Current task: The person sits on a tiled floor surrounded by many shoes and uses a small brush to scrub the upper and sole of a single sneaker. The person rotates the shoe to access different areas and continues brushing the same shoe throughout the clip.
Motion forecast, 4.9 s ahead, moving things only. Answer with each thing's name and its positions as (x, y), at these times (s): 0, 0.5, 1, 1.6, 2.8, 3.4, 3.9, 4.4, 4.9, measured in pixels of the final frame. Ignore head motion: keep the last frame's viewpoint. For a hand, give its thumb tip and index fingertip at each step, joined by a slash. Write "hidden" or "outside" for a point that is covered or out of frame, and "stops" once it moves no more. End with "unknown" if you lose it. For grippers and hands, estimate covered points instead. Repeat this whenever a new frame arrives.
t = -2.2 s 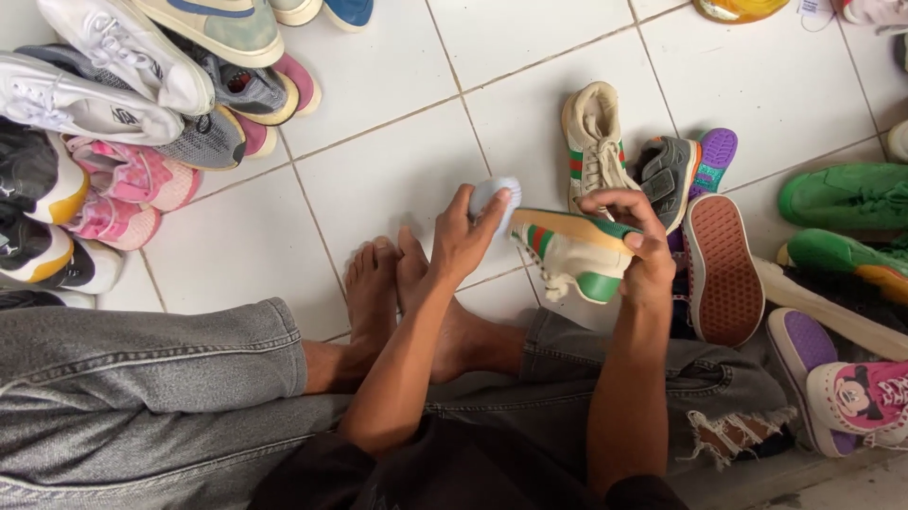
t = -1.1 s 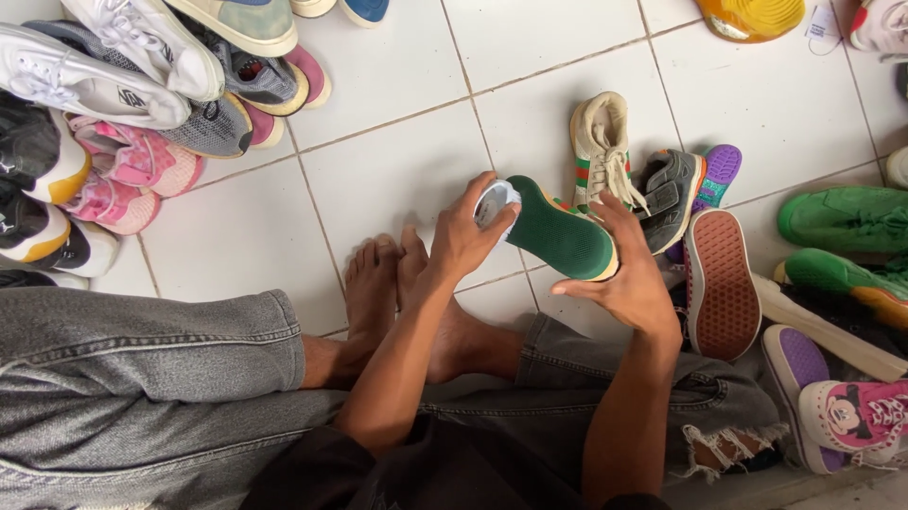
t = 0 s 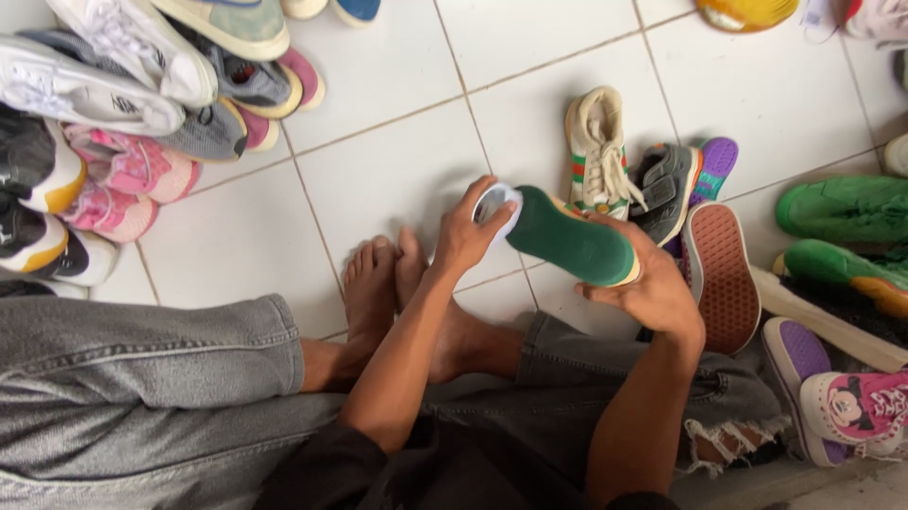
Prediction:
small pale blue scrub brush: (498, 207) (520, 204) (516, 208) (541, 214) (545, 214) (582, 228) (592, 240) (576, 223) (579, 236)
cream sneaker with green sole: (569, 237) (571, 243) (571, 238) (582, 242) (583, 240) (598, 246) (535, 195) (592, 245) (601, 251)
left hand: (514, 205)/(495, 177) (537, 206)/(521, 170) (535, 207)/(519, 171) (565, 220)/(548, 179) (567, 223)/(549, 174) (606, 243)/(596, 181) (615, 266)/(619, 196) (598, 241)/(593, 177) (606, 257)/(610, 190)
right hand: (576, 295)/(590, 219) (573, 293)/(587, 214) (572, 290)/(589, 213) (563, 287)/(589, 207) (557, 274)/(583, 205) (563, 270)/(592, 214) (569, 261)/(600, 205) (555, 269)/(588, 213) (555, 275)/(593, 212)

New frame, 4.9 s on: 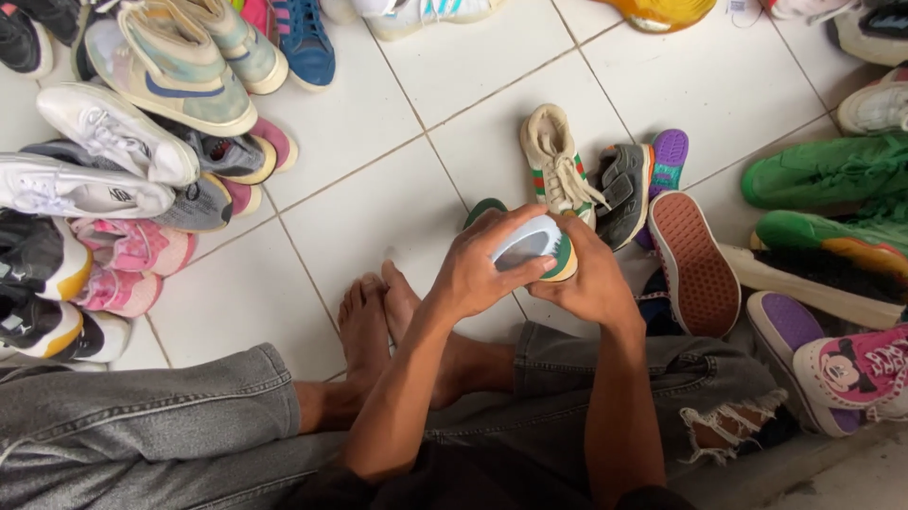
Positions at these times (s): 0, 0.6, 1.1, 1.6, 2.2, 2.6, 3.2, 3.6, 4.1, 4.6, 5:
small pale blue scrub brush: (526, 246) (522, 240) (514, 238) (479, 227) (473, 228) (473, 226) (438, 212) (481, 215) (486, 212) (519, 228) (528, 230)
cream sneaker with green sole: (558, 256) (555, 258) (549, 253) (526, 245) (526, 244) (523, 245) (492, 242) (524, 237) (524, 233) (549, 231) (478, 218)
left hand: (554, 262)/(547, 200) (548, 259)/(538, 200) (542, 253)/(529, 199) (495, 230)/(474, 194) (490, 224)/(469, 195) (491, 224)/(467, 196) (425, 195)/(421, 176) (493, 216)/(471, 173) (502, 216)/(474, 179) (548, 241)/(516, 198) (561, 242)/(539, 194)
right hand: (520, 286)/(543, 222) (528, 285)/(543, 222) (529, 286)/(541, 221) (528, 286)/(540, 217) (525, 289)/(539, 216) (519, 290)/(533, 215) (538, 232)/(528, 214) (532, 272)/(532, 222) (571, 225)/(541, 201) (573, 228)/(540, 204) (567, 233)/(543, 201)

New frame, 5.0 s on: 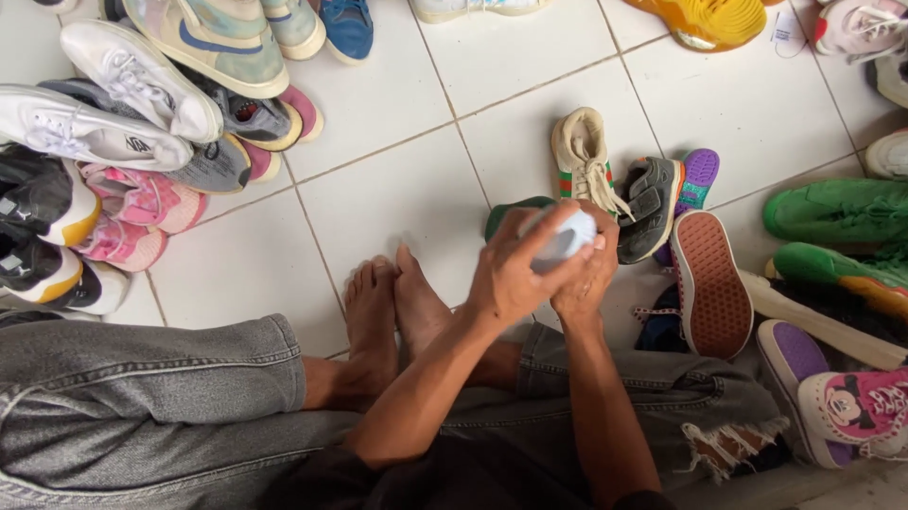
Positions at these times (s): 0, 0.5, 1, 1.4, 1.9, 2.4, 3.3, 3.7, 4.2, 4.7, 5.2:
small pale blue scrub brush: (562, 237) (501, 219) (527, 216) (501, 218) (542, 226) (532, 229) (503, 243) (550, 260) (520, 251) (549, 259) (536, 249)
cream sneaker with green sole: (511, 218) (542, 238) (553, 244) (543, 237) (562, 252) (563, 241) (542, 228) (539, 218) (549, 221) (540, 217) (562, 248)
left hand: (592, 253)/(580, 202) (525, 221)/(497, 188) (549, 225)/(527, 184) (518, 214)/(495, 185) (566, 236)/(544, 191) (556, 234)/(531, 193) (522, 246)/(495, 215) (575, 276)/(559, 237) (539, 263)/(532, 238) (569, 275)/(573, 251) (560, 256)/(538, 216)
right hand: (601, 244)/(578, 209) (596, 244)/(565, 216) (599, 242)/(573, 214) (597, 241)/(569, 215) (598, 240)/(572, 212) (602, 237)/(567, 208) (588, 217)/(557, 205) (594, 231)/(576, 202) (609, 217)/(584, 197) (599, 216)/(579, 199) (596, 222)/(560, 215)

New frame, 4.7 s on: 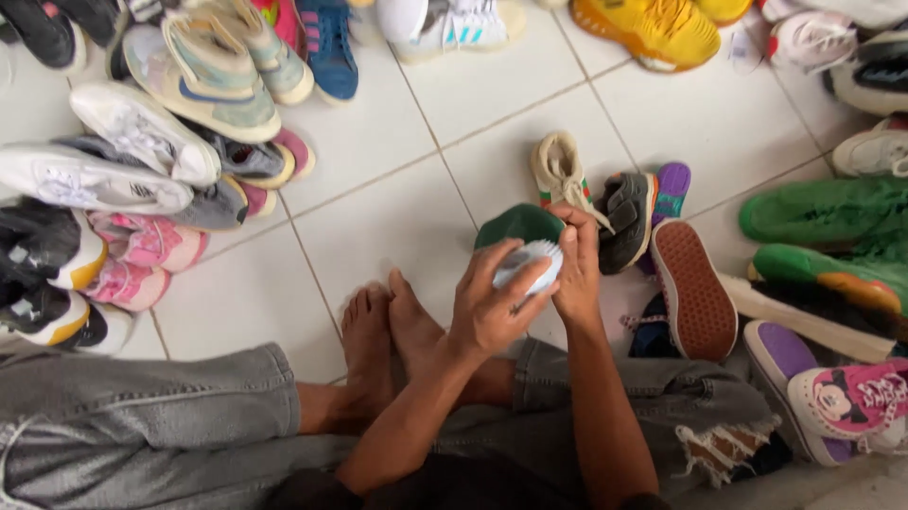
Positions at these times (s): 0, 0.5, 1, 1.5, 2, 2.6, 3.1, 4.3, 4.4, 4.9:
small pale blue scrub brush: (528, 268) (516, 260) (503, 252) (510, 259) (493, 256) (495, 254) (505, 271) (481, 261) (493, 262) (493, 258)
cream sneaker with green sole: (519, 229) (542, 258) (532, 270) (538, 284) (536, 280) (538, 262) (549, 261) (516, 284) (521, 287) (523, 284)
left hand: (549, 283)/(549, 259) (539, 265)/(514, 229) (529, 254)/(506, 216) (539, 271)/(530, 231) (519, 266)/(513, 228) (518, 262)/(509, 220) (536, 287)/(534, 239) (503, 264)/(500, 227) (517, 266)/(514, 226) (514, 257)/(509, 221)
right hand: (574, 225)/(555, 211) (570, 231)/(538, 227) (567, 256)/(531, 230) (527, 301)/(528, 247) (532, 299)/(546, 251) (537, 271)/(533, 237) (570, 277)/(561, 219) (525, 317)/(516, 232) (526, 319)/(517, 232) (537, 313)/(530, 228)

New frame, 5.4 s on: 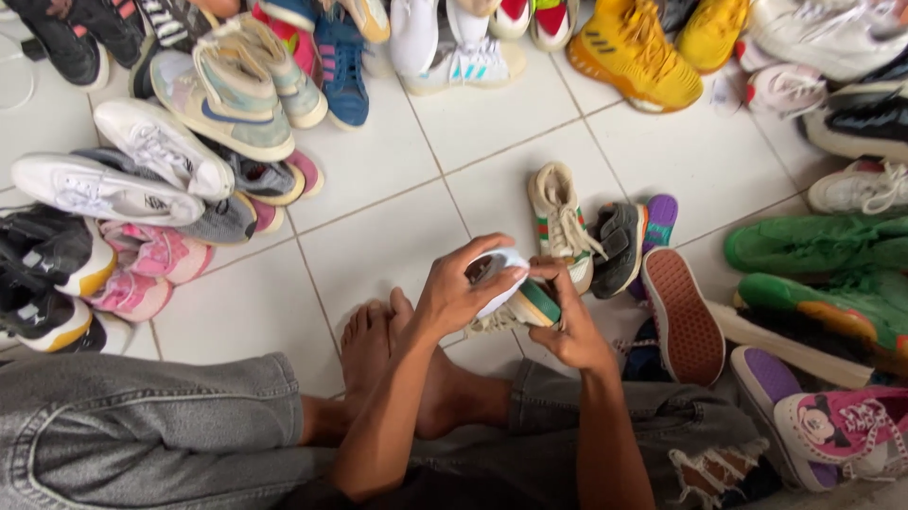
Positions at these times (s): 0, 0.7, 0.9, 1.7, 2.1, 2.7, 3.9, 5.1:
small pale blue scrub brush: (497, 276) (520, 265) (522, 274) (518, 278) (511, 275) (504, 268) (524, 278) (529, 282)
cream sneaker with green sole: (528, 302) (547, 287) (550, 282) (552, 281) (550, 277) (529, 288) hidden (519, 253)
left hand: (523, 275)/(511, 240) (548, 269)/(525, 230) (547, 272)/(524, 238) (539, 278)/(518, 245) (538, 274)/(514, 243) (528, 270)/(501, 236) (552, 282)/(533, 243) (552, 286)/(538, 249)
right hand: (533, 329)/(523, 275) (525, 300)/(548, 252) (564, 283)/(557, 244) (566, 279)/(560, 249) (569, 284)/(563, 242) (550, 289)/(548, 283) (571, 278)/(539, 254) (566, 276)/(538, 248)

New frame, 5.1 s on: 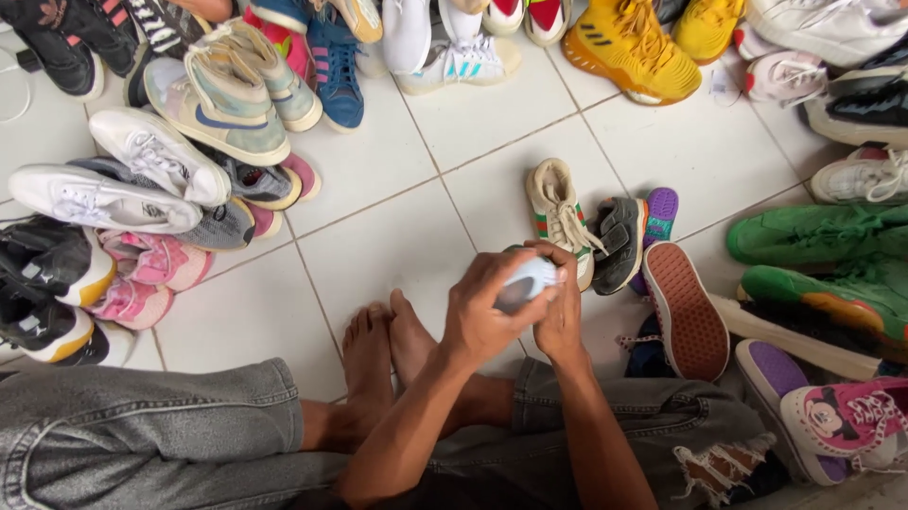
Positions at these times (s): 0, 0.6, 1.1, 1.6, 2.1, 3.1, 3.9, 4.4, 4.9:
small pale blue scrub brush: (526, 283) (523, 285) (522, 282) (515, 278) (505, 278) (519, 277) (517, 271) (499, 271) (486, 278)
cream sneaker with green sole: (516, 254) (540, 261) (547, 270) (543, 277) (537, 287) (543, 300) (541, 292) (535, 286) (529, 285)
left hand: (551, 286)/(534, 249) (549, 288)/(529, 254) (547, 284)/(531, 255) (538, 277)/(520, 247) (523, 272)/(502, 244) (545, 279)/(521, 246) (542, 274)/(519, 240) (518, 265)/(495, 237) (504, 270)/(483, 245)
right hand: (565, 276)/(536, 248) (574, 270)/(544, 248) (587, 269)/(556, 249) (578, 269)/(550, 249) (575, 270)/(549, 254) (569, 274)/(545, 257) stops

